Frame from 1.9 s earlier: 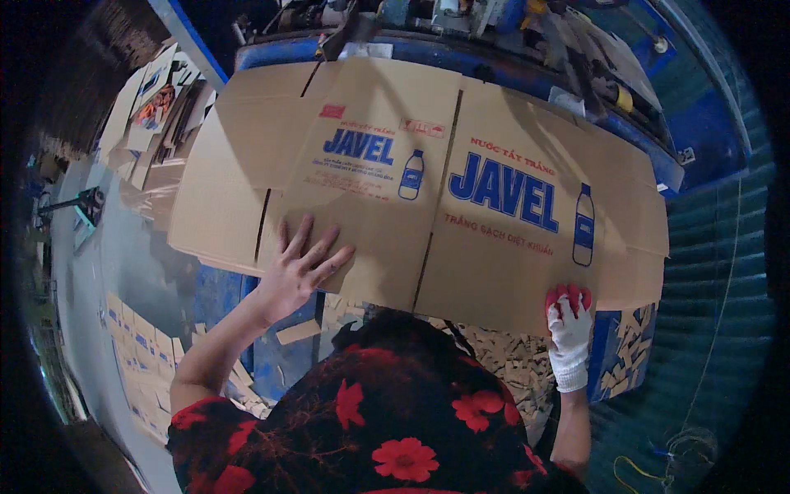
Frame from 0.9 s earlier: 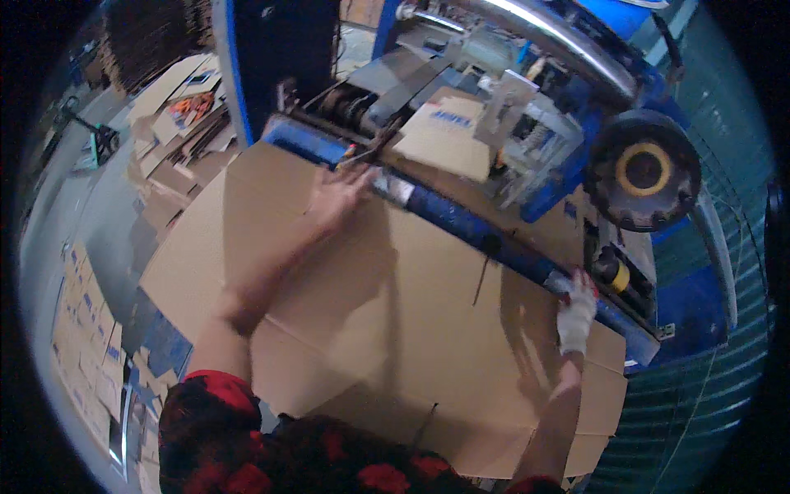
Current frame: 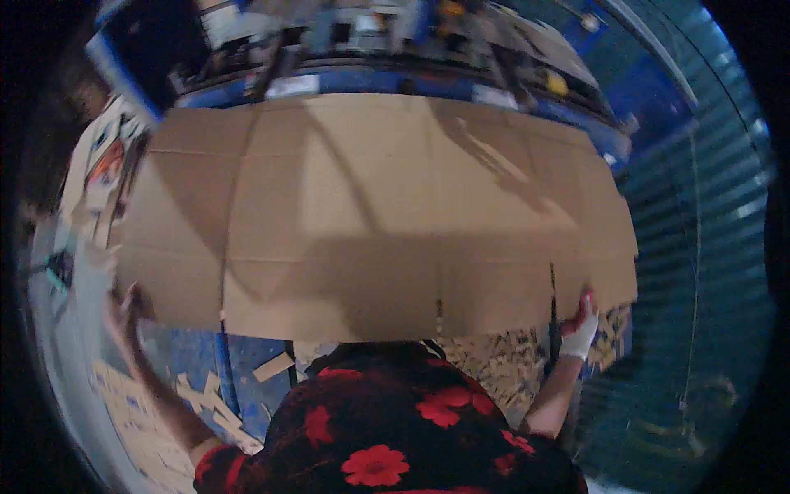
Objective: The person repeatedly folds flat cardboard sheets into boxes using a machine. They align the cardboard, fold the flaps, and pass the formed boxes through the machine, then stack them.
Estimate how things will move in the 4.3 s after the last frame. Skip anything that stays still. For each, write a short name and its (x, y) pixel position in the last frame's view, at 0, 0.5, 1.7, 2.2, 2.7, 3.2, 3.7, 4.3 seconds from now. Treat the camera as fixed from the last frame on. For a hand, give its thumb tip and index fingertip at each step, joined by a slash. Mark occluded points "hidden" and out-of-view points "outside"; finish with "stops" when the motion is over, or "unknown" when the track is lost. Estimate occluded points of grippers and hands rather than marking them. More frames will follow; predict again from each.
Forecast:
JAVEL printed cardboard box blank: (389, 216) (373, 224) (370, 47) outside outside hidden hidden hidden
JAVEL printed cardboard box blank: hidden (178, 221) (178, 221) (178, 221) (345, 211) (409, 228) (390, 228) (377, 189)
left hand: (130, 289)/(124, 286) (244, 303)/(242, 270) (307, 171)/(315, 138) (266, 147)/(261, 122) (159, 271)/(142, 274) (132, 278)/(124, 268) (289, 334)/(300, 295) (290, 283)/(301, 242)
right hand: (589, 298)/(593, 289) (517, 307)/(515, 297) (511, 175)/(494, 156) (510, 131)/(510, 101) (562, 277)/(577, 251) (590, 317)/(598, 304) (533, 316)/(526, 305) (522, 274)/(513, 255)

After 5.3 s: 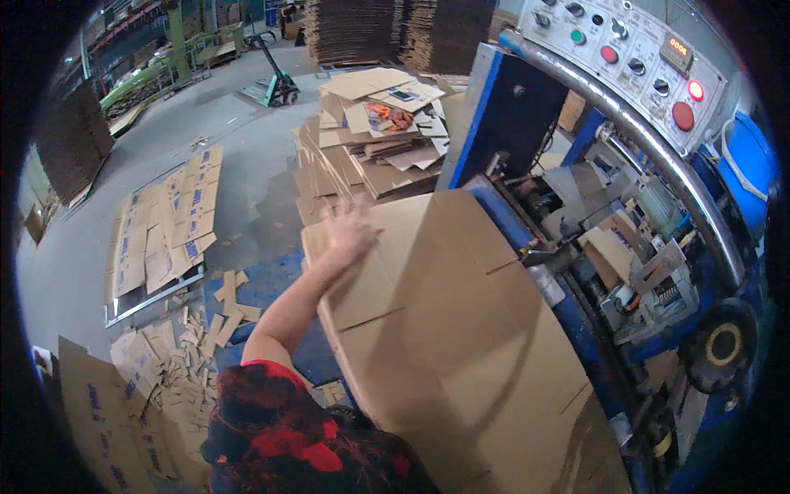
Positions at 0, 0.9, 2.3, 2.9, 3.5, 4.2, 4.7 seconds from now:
JAVEL printed cardboard box blank: (463, 346) (442, 385) (483, 443) (511, 412) (597, 341) hidden hidden
JAVEL printed cardboard box blank: hidden hidden (401, 267) (401, 267) (401, 267) (461, 391) (487, 458)
left hand: (390, 238)/(376, 214) (339, 255)/(320, 220) (362, 397)/(395, 413) (407, 388)/(439, 382) (525, 324)/(551, 316) (326, 239)/(316, 225) (310, 210)/(318, 190)

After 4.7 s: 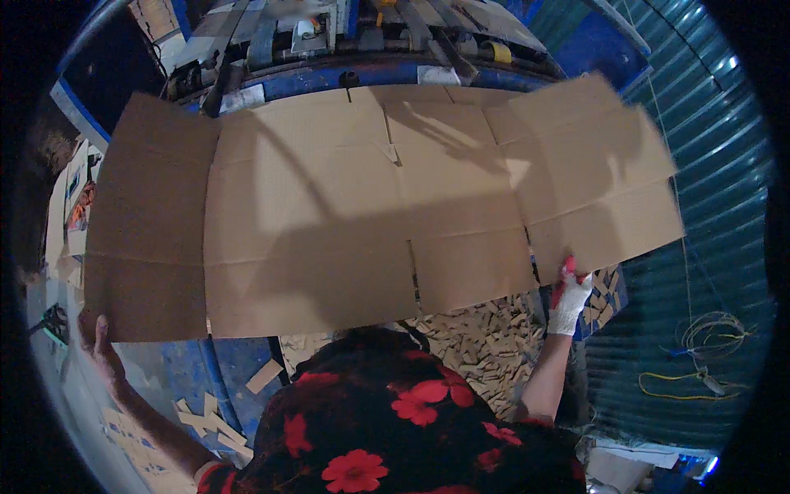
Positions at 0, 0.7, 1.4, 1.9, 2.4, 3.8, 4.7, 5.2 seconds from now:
JAVEL printed cardboard box blank: (377, 210) (334, 210) (340, 201) (340, 203) (339, 210) (318, 89) hidden hidden
JAVEL printed cardboard box blank: hidden (149, 242) (149, 242) (149, 242) (149, 242) (149, 242) (353, 205) (355, 204)
left hand: (108, 319)/(96, 305) (261, 315)/(282, 286) (241, 192)/(211, 184) (241, 199)/(211, 184) (237, 195)/(209, 181) (261, 165)/(256, 130) (130, 311)/(118, 314) (86, 316)/(86, 301)
right hand: (563, 264)/(574, 252) (506, 270)/(500, 264) (486, 159)/(509, 148) (485, 162)/(508, 149) (483, 156)/(503, 146) (442, 151)/(427, 126) (525, 245)/(549, 217) (556, 232)/(579, 219)

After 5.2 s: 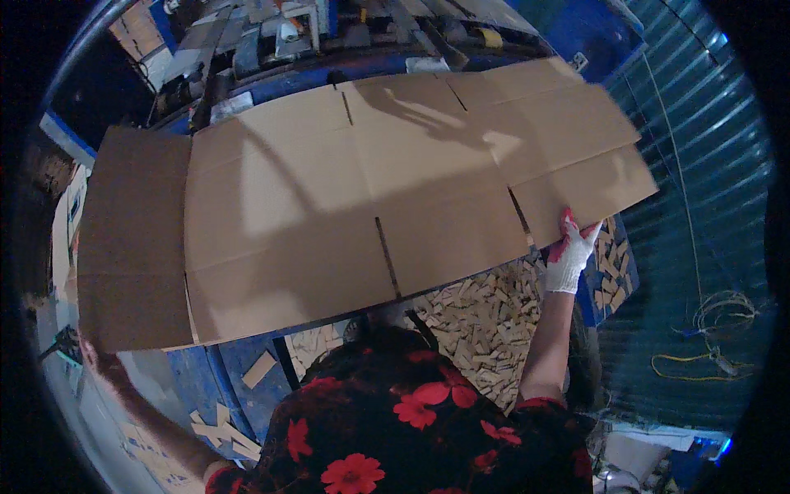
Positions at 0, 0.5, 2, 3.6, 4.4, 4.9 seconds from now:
JAVEL printed cardboard box blank: (352, 204) (309, 221) (338, 210) (305, 62) hidden hidden
JAVEL printed cardboard box blank: hidden hidden (155, 232) (155, 232) (250, 227) (359, 199)
left hand: (95, 337)/(95, 323) (168, 341)/(157, 325) (236, 241)/(203, 218) (252, 133)/(251, 102) (161, 306)/(139, 323) (115, 349)/(105, 325)
right hand: (560, 219)/(583, 204) (552, 244)/(558, 222) (483, 168)/(503, 147) (418, 108)/(405, 85) (505, 184)/(513, 167) (591, 242)/(609, 225)

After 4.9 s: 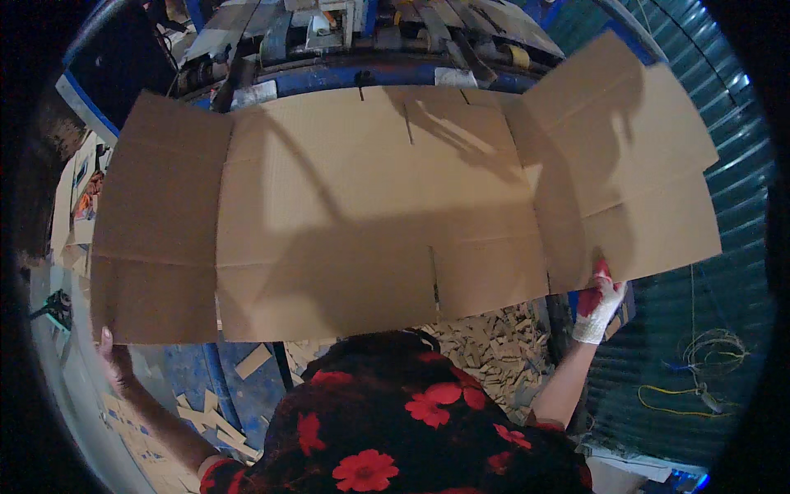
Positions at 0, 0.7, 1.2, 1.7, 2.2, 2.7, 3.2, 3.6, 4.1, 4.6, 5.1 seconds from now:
JAVEL printed cardboard box blank: (383, 210) (356, 211) (344, 192) (342, 141) (339, 53) hidden hidden hidden hidden hidden hidden
JAVEL printed cardboard box blank: hidden (158, 235) (158, 235) (158, 235) (158, 235) (312, 178) (372, 206) (374, 204) (311, 197) (313, 204) (323, 180)
left hand: (112, 326)/(104, 300) (281, 320)/(300, 287) (266, 305)/(278, 267) (264, 242)/(272, 199) (277, 104)/(285, 78) (138, 290)/(127, 295) (123, 310)/(111, 314) (128, 304)/(130, 292) (263, 317)/(266, 277) (270, 311)/(281, 276) (266, 291)/(270, 256)
right hand: (594, 271)/(613, 256) (501, 270)/(495, 259) (489, 258)/(479, 234) (482, 203)/(463, 171) (447, 85)/(432, 63) (539, 207)/(550, 184) (567, 262)/(586, 264) (568, 260)/(590, 244) (483, 255)/(476, 244) (480, 270)/(469, 247) (484, 252)/(476, 224)

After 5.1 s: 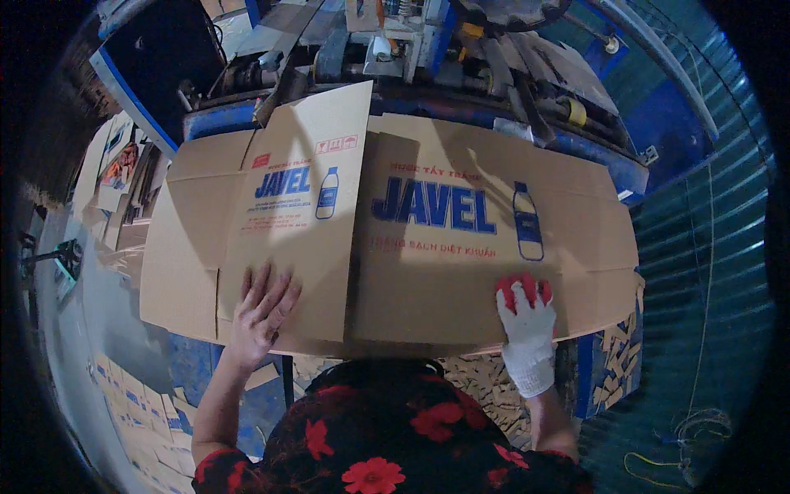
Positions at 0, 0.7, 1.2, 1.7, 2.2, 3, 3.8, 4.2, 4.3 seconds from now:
JAVEL printed cardboard box blank: (368, 232) (389, 89) (329, 22) hidden hidden hidden hidden hidden hidden
JAVEL printed cardboard box blank: (185, 235) (185, 235) (337, 235) (343, 240) (400, 240) (420, 255) (392, 237) (380, 164) (390, 138)
left hand: (288, 322)/(298, 289) (337, 147)/(347, 115) (162, 281)/(147, 284) (151, 284)/(148, 296) (151, 283)/(157, 271) (192, 331)/(187, 314) (289, 331)/(300, 298) (297, 238)/(301, 195) (304, 211)/(313, 172)
right hand: (511, 316)/(509, 288) (508, 157)/(494, 129) (585, 263)/(610, 248) (587, 304)/(589, 298) (587, 301)/(594, 300) (584, 342)/(597, 325) (540, 323)/(537, 310) (533, 247)/(521, 217) (530, 217)/(517, 190)

